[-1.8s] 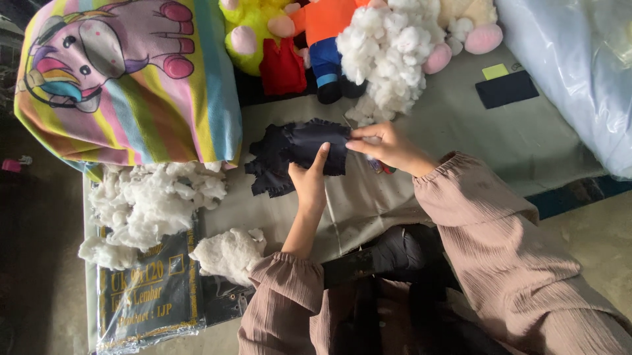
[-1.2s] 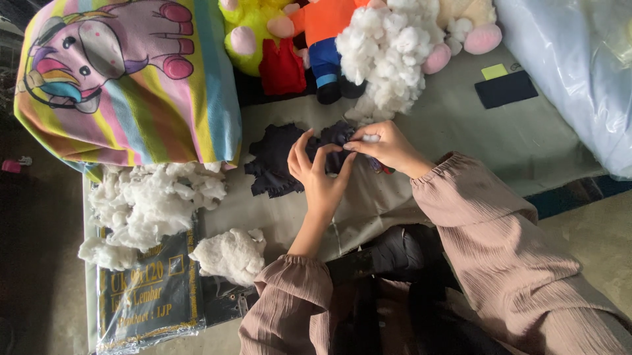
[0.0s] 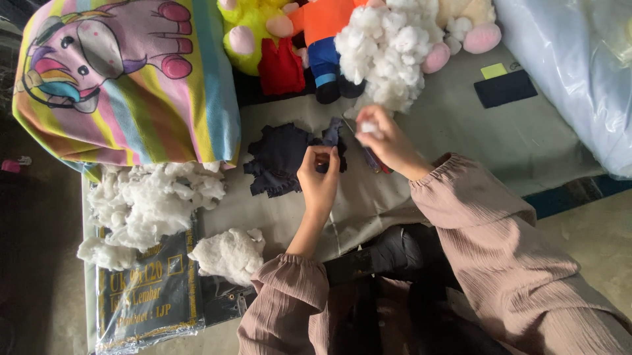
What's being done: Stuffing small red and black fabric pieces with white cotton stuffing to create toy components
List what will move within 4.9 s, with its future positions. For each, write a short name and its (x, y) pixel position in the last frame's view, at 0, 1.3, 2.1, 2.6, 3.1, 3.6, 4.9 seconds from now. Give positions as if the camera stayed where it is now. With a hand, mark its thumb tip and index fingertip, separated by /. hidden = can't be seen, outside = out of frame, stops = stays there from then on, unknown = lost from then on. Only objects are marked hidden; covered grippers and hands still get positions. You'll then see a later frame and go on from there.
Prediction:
dark navy sewn fabric piece: (332, 141) (323, 139) (345, 135) (341, 156) (352, 155) stops
small tuft of white cotton stuffing: (369, 128) (346, 135) hidden hidden hidden hidden hidden
left hand: (332, 150)/(335, 154) (340, 152)/(341, 152) (352, 156)/(343, 158) (326, 150)/(322, 151) (353, 153)/(342, 146) (348, 150)/(340, 140) (339, 149)/(332, 143)
right hand: (357, 134)/(359, 117) (347, 142)/(344, 134) (350, 136)/(348, 128) (339, 152)/(333, 119) (346, 156)/(360, 141) (348, 154)/(360, 136) (341, 146)/(347, 146)

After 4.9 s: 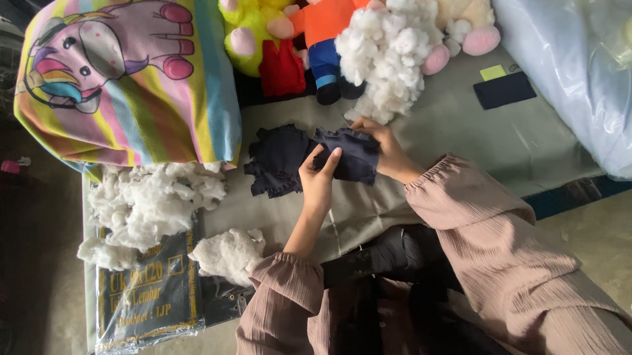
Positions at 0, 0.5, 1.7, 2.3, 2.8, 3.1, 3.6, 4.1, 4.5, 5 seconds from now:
dark navy sewn fabric piece: (349, 154) (351, 154) (349, 156) (350, 157) (315, 146) (320, 144) (307, 141) (305, 140) (309, 141) (314, 144)
screwdriver with translucent purple handle: (367, 159) (367, 159) (367, 159) (367, 159) (367, 159) (361, 145) (364, 122) (363, 130) (363, 132) (356, 139)
left hand: (339, 150)/(332, 143) (342, 147)/(338, 144) (338, 149)/(340, 154) (349, 149)/(347, 155) (314, 143)/(300, 142) (315, 137)/(306, 140) (292, 135)/(297, 148) (288, 137)/(296, 150) (293, 137)/(298, 147) (297, 140)/(291, 133)
right hand: (341, 146)/(347, 147) (345, 144)/(350, 144) (343, 153)/(347, 146) (344, 158)/(352, 149) (354, 144)/(368, 145) (363, 154)/(382, 154) (392, 116)/(386, 122) (389, 124)/(391, 131) (389, 125)/(391, 131) (371, 135)/(369, 139)

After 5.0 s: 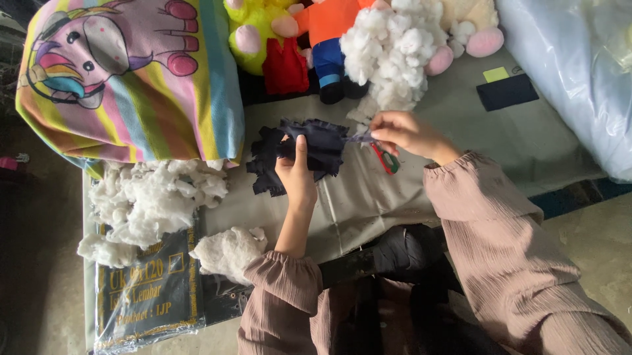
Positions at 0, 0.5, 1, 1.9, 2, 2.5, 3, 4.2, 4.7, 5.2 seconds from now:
dark navy sewn fabric piece: (317, 144) (318, 147) (321, 148) (325, 152) (327, 153) (326, 146) (326, 146) (328, 142) (312, 143) (318, 150)
screwdriver with translucent purple handle: (361, 138) (352, 150) (349, 154) (352, 156) (353, 157) hidden hidden hidden (345, 149) hidden
left hand: (300, 140)/(294, 132) (308, 138)/(302, 140) (309, 136)/(306, 136) (308, 142)/(312, 146) (309, 143)/(315, 149) (304, 141)/(308, 139) (304, 139)/(303, 130) (310, 135)/(311, 122) (296, 140)/(293, 139) (298, 139)/(303, 144)
right hand: (374, 136)/(372, 139) (361, 154)/(360, 162) (350, 158)/(349, 169) (352, 154)/(361, 169) (352, 155)/(361, 168) (349, 154)/(356, 169) (350, 159)/(355, 170) (349, 149)/(359, 163) (351, 150)/(354, 164) (349, 153)/(350, 166)

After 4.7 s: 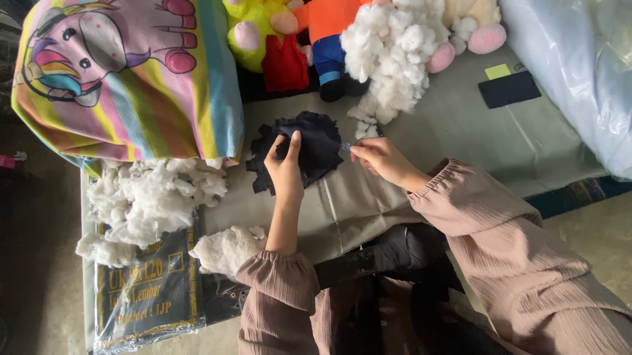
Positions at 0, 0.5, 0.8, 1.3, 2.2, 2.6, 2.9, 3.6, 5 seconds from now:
dark navy sewn fabric piece: (313, 141) (318, 148) (320, 149) (328, 153) (315, 138) (327, 139) (326, 139) (321, 147) (319, 143)
screwdriver with translucent purple handle: (346, 147) hidden hidden hidden (349, 146) (356, 138) (356, 138) (352, 143) (350, 143)
left hand: (296, 139)/(294, 137) (298, 137)/(303, 142) (308, 141)/(308, 143) (316, 142)/(317, 154) (300, 137)/(303, 153) (309, 140)/(312, 150) (310, 141)/(313, 147) (305, 135)/(302, 135) (300, 131)/(298, 127)

